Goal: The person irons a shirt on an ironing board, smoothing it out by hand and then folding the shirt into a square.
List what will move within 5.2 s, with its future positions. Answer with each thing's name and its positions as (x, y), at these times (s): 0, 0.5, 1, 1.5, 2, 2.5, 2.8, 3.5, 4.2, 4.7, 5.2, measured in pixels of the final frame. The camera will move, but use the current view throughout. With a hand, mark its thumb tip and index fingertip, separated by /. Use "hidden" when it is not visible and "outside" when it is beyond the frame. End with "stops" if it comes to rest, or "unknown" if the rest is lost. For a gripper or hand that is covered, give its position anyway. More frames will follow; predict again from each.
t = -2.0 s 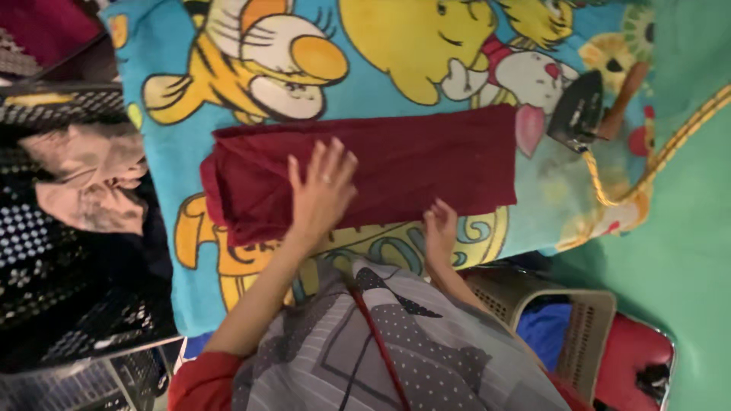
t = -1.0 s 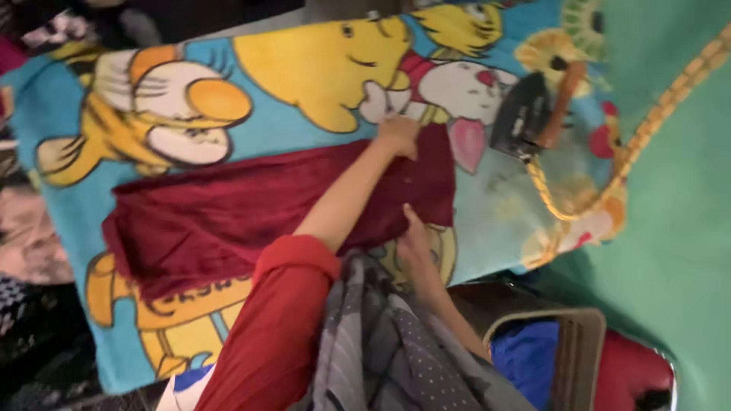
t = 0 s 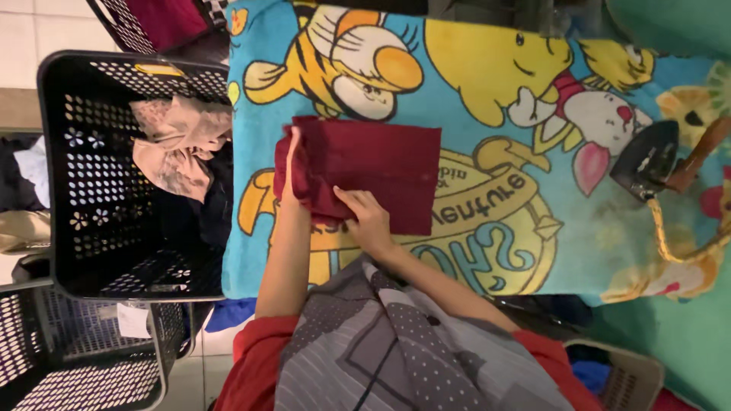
maroon button-up shirt: (363, 174) (360, 174) (340, 172) (339, 173) (358, 186) (369, 197) (361, 194) stops
left hand: (296, 127)/(320, 118) (278, 133)/(269, 120) (300, 212)/(291, 213) (311, 196)/(303, 193) (316, 175)/(306, 173) (336, 187)/(322, 182) (327, 180)/(316, 179) (322, 180)/(311, 172) (331, 176)/(318, 176) (309, 182)/(309, 172) (321, 159)/(309, 173)
right hand: (353, 217)/(338, 186) (337, 251)/(330, 206) (388, 243)/(389, 210) (408, 265)/(401, 249) (416, 203)/(412, 197) (346, 184)/(341, 174) (345, 168)/(346, 163) (376, 181)/(370, 175) (405, 204)/(399, 192) (406, 202)/(396, 196) (405, 202)/(392, 196)

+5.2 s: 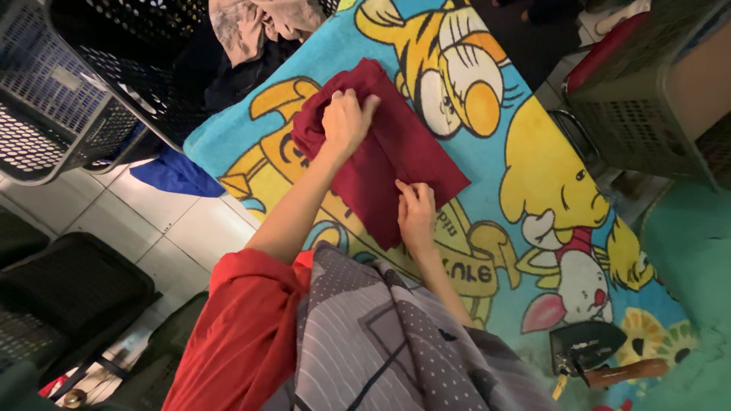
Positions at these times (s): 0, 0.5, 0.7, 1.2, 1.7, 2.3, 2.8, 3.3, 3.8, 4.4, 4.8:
maroon button-up shirt: (380, 156) (382, 153) (378, 152) (378, 147) (379, 148) (381, 148) (382, 145) (386, 146) (383, 146) (378, 139) (376, 130)
black iron with wooden handle: (592, 352) (592, 352) (592, 352) (592, 352) (592, 352) (592, 352) (592, 352) (592, 352) (594, 337) (426, 209) (407, 199)
left hand: (373, 102)/(353, 103) (359, 110)/(347, 101) (360, 112)/(349, 102) (365, 96)/(346, 96) (356, 93)/(348, 91) (363, 109)/(353, 97) (360, 100)/(355, 89) (362, 101)/(349, 89) (358, 102)/(358, 94) (357, 103)/(360, 90) (358, 99)/(365, 83)
right hand: (401, 196)/(398, 182) (403, 198)/(400, 180) (397, 201)/(409, 177) (386, 203)/(404, 173) (389, 203)/(407, 174) (390, 202)/(404, 174) (388, 199)/(413, 169) (528, 241)/(553, 241) (570, 282)/(563, 290) (466, 210)/(461, 220) (440, 208)/(454, 201)

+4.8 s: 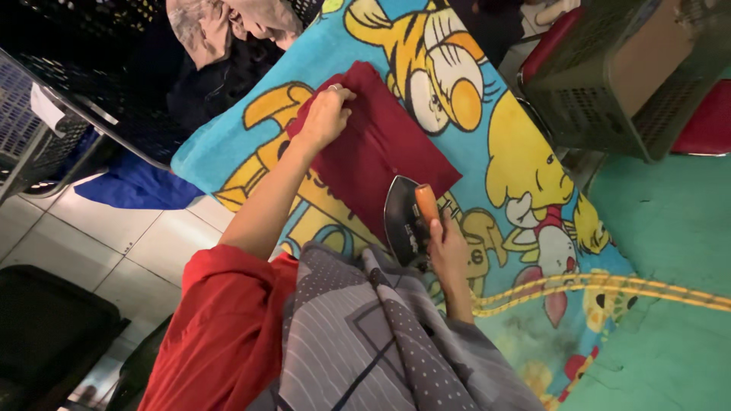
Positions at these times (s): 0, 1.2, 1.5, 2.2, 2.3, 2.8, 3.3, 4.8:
maroon button-up shirt: (372, 151) (351, 152) (329, 169) (345, 119) (345, 119) (385, 131) (387, 129) (371, 137)
black iron with wooden handle: (412, 221) (382, 176) (359, 156) (385, 191) (421, 219) (479, 267) (473, 265) (421, 253)
left hand: (345, 113)/(352, 97) (344, 116)/(351, 102) (334, 108)/(341, 88) (272, 68)/(267, 57) (264, 73)/(257, 64) (343, 128)/(335, 119) (339, 122)/(332, 113) (326, 61)/(315, 60)
right hand: (435, 221)/(445, 211) (406, 171)/(421, 158) (382, 147)/(394, 138) (421, 186)/(415, 204) (459, 220)/(442, 242) (515, 267)/(512, 277) (505, 268)/(491, 272) (442, 268)/(425, 274)

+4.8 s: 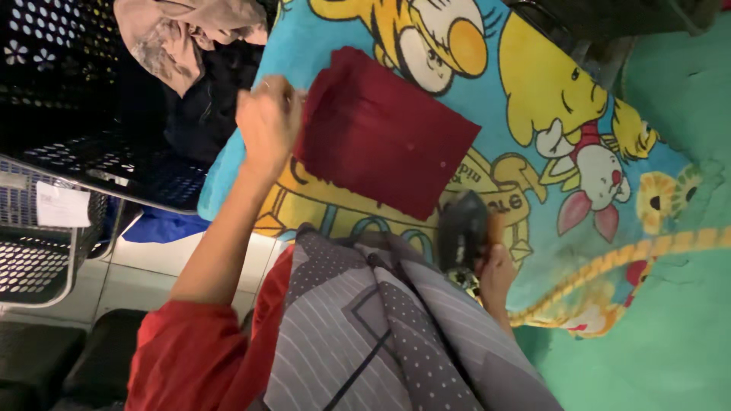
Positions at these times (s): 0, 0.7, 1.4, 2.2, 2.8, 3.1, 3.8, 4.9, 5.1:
maroon button-up shirt: (383, 134) (383, 134) (383, 134) (374, 152) (406, 166) (406, 166) (397, 140) (428, 138) (538, 90)
black iron with wooden handle: (471, 237) (537, 250) (537, 250) (452, 161) (400, 112) (386, 100) (524, 184) (551, 191) (551, 191)
left hand: (306, 94)/(294, 99) (300, 162)/(285, 158) (289, 173)/(286, 161) (349, 75)/(332, 62) (321, 63)/(316, 56) (273, 53)/(267, 55) (360, 44)/(363, 34) (501, 87)/(503, 87) outside
right hand: (497, 243)/(480, 251) (431, 235)/(451, 216) (523, 264)/(540, 262) (474, 156)/(478, 134) (405, 106)/(416, 101) (387, 95)/(401, 95) (550, 190)/(537, 200) (464, 197)/(469, 198) (581, 124)/(588, 122)

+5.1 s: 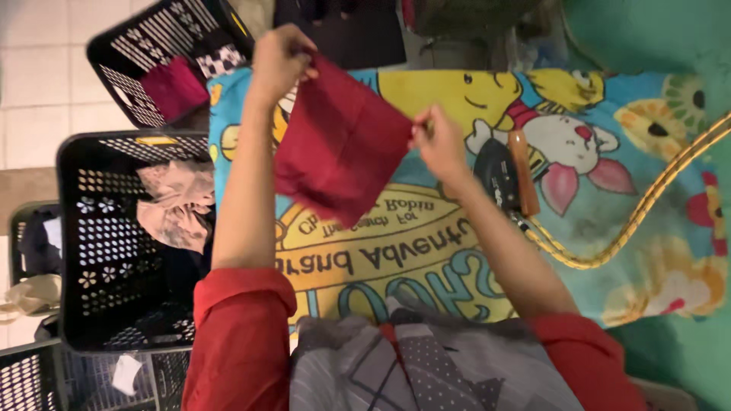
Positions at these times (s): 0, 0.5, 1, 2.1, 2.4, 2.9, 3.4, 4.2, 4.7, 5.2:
maroon button-up shirt: (340, 139) (384, 126) (380, 195) (381, 197) (379, 194) (381, 188) (374, 197) stops
left hand: (304, 57)/(312, 49) (331, 212)/(336, 201) (357, 289)/(358, 275) (329, 195)/(323, 189) (337, 149)/(331, 141) (346, 148)/(343, 134) (379, 245)/(378, 228) (372, 243)/(377, 227) (382, 262)/(382, 249) (375, 272)/(377, 248)
right hand: (418, 129)/(420, 125) (452, 194)/(445, 186) (435, 270)/(440, 259) (438, 203)/(444, 199) (416, 149)/(422, 147) (414, 149)/(422, 142) (380, 273)/(390, 270) (389, 272)/(393, 274) (387, 277)/(393, 275) (380, 277)/(388, 276)

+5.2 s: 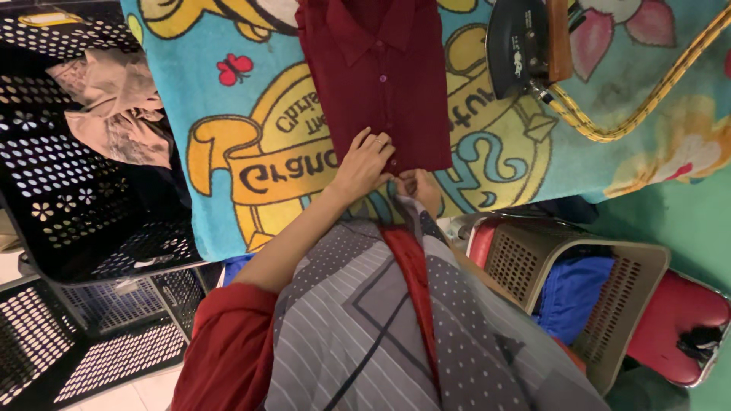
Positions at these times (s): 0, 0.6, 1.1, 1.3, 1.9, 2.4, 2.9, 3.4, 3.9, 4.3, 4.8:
maroon button-up shirt: (379, 85) (376, 87) (373, 88) (370, 88) (369, 89) (367, 89) (367, 88) (364, 85) (367, 89) (364, 86) (366, 75)
black iron with wooden handle: (527, 46) (527, 46) (527, 46) (527, 46) (527, 46) (527, 46) (527, 46) (527, 46) (526, 40) (494, 123) (419, 182)
left hand: (390, 179)/(392, 151) (384, 179)/(389, 152) (382, 179)/(385, 152) (380, 180)/(383, 152) (375, 172)/(379, 155) (379, 177)/(379, 152) (375, 181)/(379, 151) (377, 179)/(380, 148) (375, 178)/(382, 147) (374, 154)/(380, 148) (382, 108)/(393, 104)
right hand: (396, 182)/(405, 180) (408, 183)/(411, 180) (395, 187)/(402, 183) (392, 187)/(399, 183) (386, 180)/(392, 178) (393, 179)/(401, 175) (389, 185)/(387, 176) (389, 182)/(389, 177) (537, 35)/(566, 17) (516, 114)/(509, 117) (416, 192)/(441, 168)

